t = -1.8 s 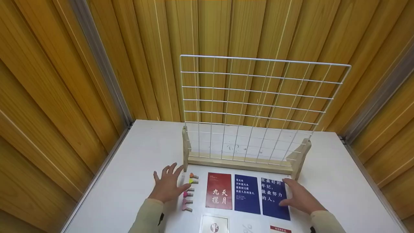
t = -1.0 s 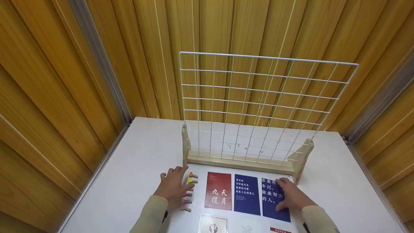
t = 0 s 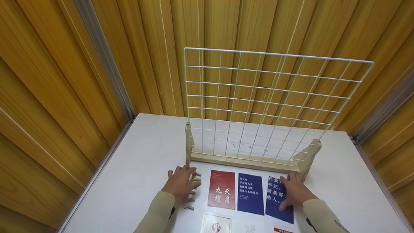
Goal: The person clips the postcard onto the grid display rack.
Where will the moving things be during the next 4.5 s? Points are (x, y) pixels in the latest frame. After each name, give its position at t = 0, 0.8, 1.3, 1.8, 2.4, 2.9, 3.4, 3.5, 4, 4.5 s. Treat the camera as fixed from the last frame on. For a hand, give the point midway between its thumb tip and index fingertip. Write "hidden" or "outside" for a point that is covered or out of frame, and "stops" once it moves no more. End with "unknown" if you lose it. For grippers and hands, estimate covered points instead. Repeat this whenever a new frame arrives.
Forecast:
left hand: (202, 178) (200, 177) (196, 172) (198, 175) (201, 174) (203, 173) (202, 174) (202, 174) (203, 169) (204, 172)
right hand: (283, 195) (282, 192) (285, 184) (288, 181) stops

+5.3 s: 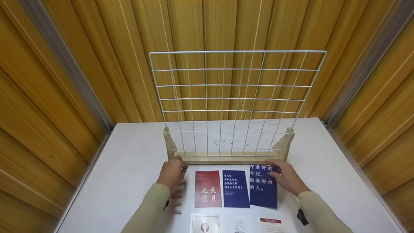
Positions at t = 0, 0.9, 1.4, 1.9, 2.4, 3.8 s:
navy postcard with large white characters: (263, 186) (263, 175) (268, 162) (273, 149) (277, 139) (284, 136)
left hand: (190, 171) (194, 171) (196, 171) (198, 170) (197, 169) (201, 168)
right hand: (270, 170) (276, 163) (282, 150) (290, 137) (295, 129) (298, 121)

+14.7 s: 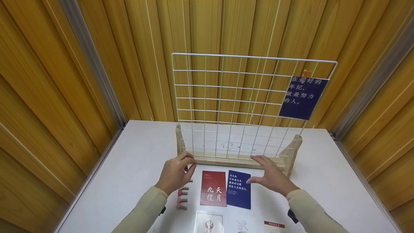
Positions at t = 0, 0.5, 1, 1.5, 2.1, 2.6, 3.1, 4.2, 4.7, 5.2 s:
left hand: (200, 167) (190, 173) (184, 178) (179, 181) (179, 183) (180, 183) (185, 180) (190, 180) (189, 182) (186, 180)
right hand: (252, 170) (243, 183) (240, 185) (240, 185) (240, 184) (239, 181) (239, 177) (243, 177) (245, 176) (247, 175)

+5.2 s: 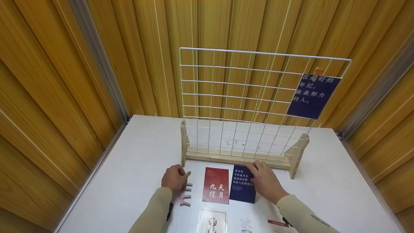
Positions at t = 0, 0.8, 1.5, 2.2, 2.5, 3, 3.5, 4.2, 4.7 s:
navy postcard with small white text: (243, 183) (245, 184) (245, 185) (248, 175) (253, 160) (261, 141) (264, 128) (266, 107) (268, 98)
small wooden clip with yellow decoration: (188, 174) (185, 177) (185, 176) (183, 174) (183, 174) (181, 172) (183, 170) (189, 164) (202, 153)
left hand: (190, 177) (188, 175) (188, 175) (187, 174) (186, 174) (186, 174) (186, 171) (194, 166) (206, 154)
right hand: (252, 173) (255, 173) (256, 176) (259, 166) (264, 153) (273, 134) (277, 120) (280, 101) (282, 90)

